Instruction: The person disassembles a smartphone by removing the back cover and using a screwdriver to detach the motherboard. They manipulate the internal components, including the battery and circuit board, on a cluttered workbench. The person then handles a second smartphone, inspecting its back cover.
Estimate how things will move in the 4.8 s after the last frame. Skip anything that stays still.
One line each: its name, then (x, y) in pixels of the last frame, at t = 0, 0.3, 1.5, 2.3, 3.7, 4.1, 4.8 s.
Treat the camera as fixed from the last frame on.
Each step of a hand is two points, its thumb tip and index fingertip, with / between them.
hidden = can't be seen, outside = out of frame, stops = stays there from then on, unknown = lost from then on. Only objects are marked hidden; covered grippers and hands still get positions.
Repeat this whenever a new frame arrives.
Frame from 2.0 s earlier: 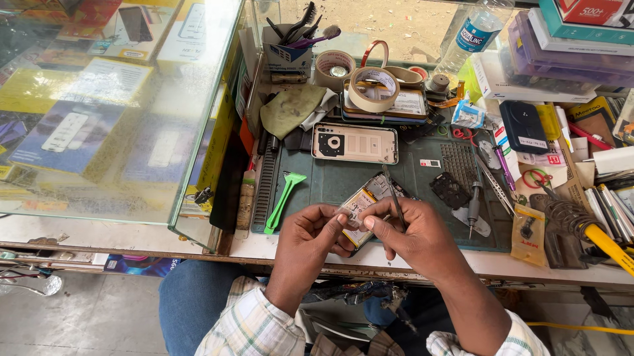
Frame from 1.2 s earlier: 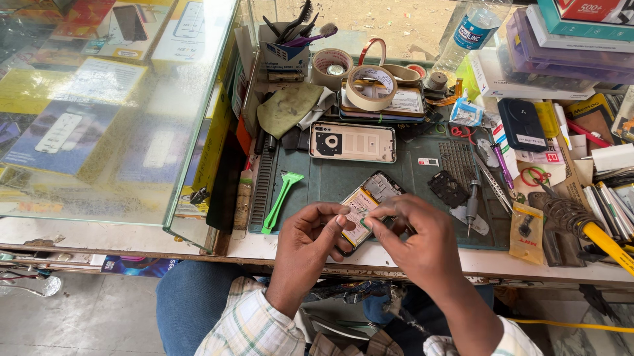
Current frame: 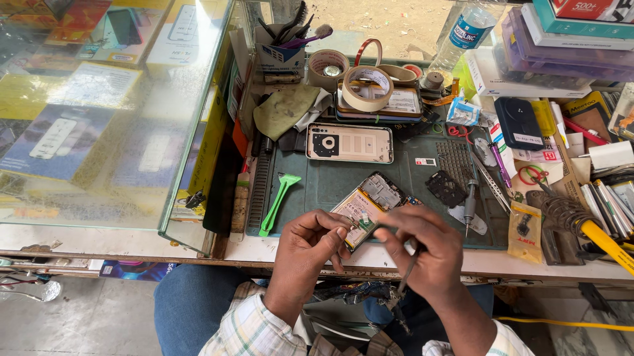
metal tweezers: (405, 277) (393, 271) (447, 181) (402, 263) (391, 244) (389, 244) (394, 246)
small clear plastic packet: (361, 227) (359, 229) (354, 232) (360, 230) (366, 241) stops
left hand: (343, 228)/(345, 232) (347, 232)/(352, 232) (346, 228)/(350, 234) (350, 227)/(354, 226) (357, 240)/(352, 242) (353, 249)/(351, 251) (354, 247)/(362, 245)
right hand: (376, 235)/(380, 219) (366, 240)/(368, 225) (424, 178)/(425, 174) (377, 239)/(379, 230) (383, 243)/(384, 235) (385, 248)/(382, 237) (371, 244)/(370, 240)

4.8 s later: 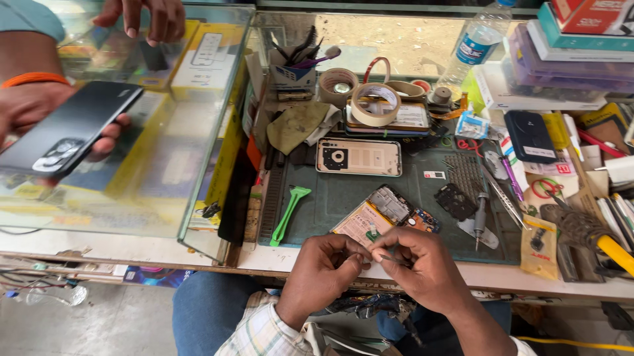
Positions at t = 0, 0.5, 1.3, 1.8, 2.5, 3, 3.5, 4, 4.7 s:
metal tweezers: (401, 259) (401, 253) (445, 218) (474, 198) (455, 151) (431, 172) (444, 171) (403, 238) (431, 221)
small clear plastic packet: (371, 257) (374, 254) (369, 264) (363, 264) (359, 266) (361, 265) (367, 258) (360, 253) (385, 222)
left hand: (361, 259)/(369, 258) (363, 265)/(369, 265) (360, 266)/(370, 267) (353, 263)/(365, 261) (352, 264)/(363, 260) (353, 262)/(364, 261) (356, 260)/(367, 254) (349, 259)/(362, 241) (367, 289)/(369, 282)
right hand: (378, 257)/(377, 253) (383, 250)/(382, 246) (424, 220)/(419, 220) (449, 203)/(442, 204) (450, 159)/(459, 162) (425, 179)/(431, 182) (433, 191)/(423, 181) (377, 249)/(367, 251) (391, 221)/(385, 220)

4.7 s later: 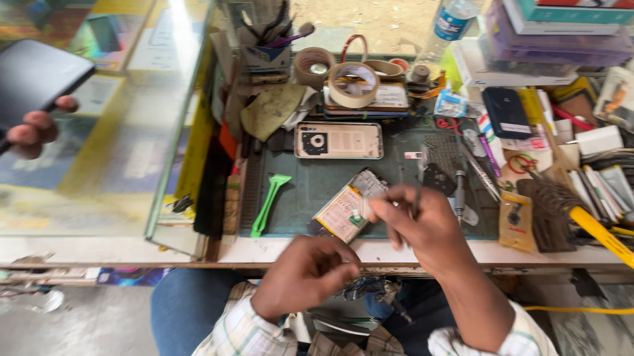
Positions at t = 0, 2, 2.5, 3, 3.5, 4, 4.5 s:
metal tweezers: (416, 205) (462, 230) (449, 276) (454, 260) (446, 269) (429, 271) (416, 274)
black Redmi smartphone: (32, 84) hidden (328, 271) (380, 291) (372, 274) (372, 264) (369, 264)
right hand: (376, 207)/(370, 205) (444, 242)/(433, 227) (413, 271)/(396, 263) (424, 255)/(410, 246) (419, 293)/(401, 250) (414, 287)/(395, 255) (410, 285)/(388, 263)

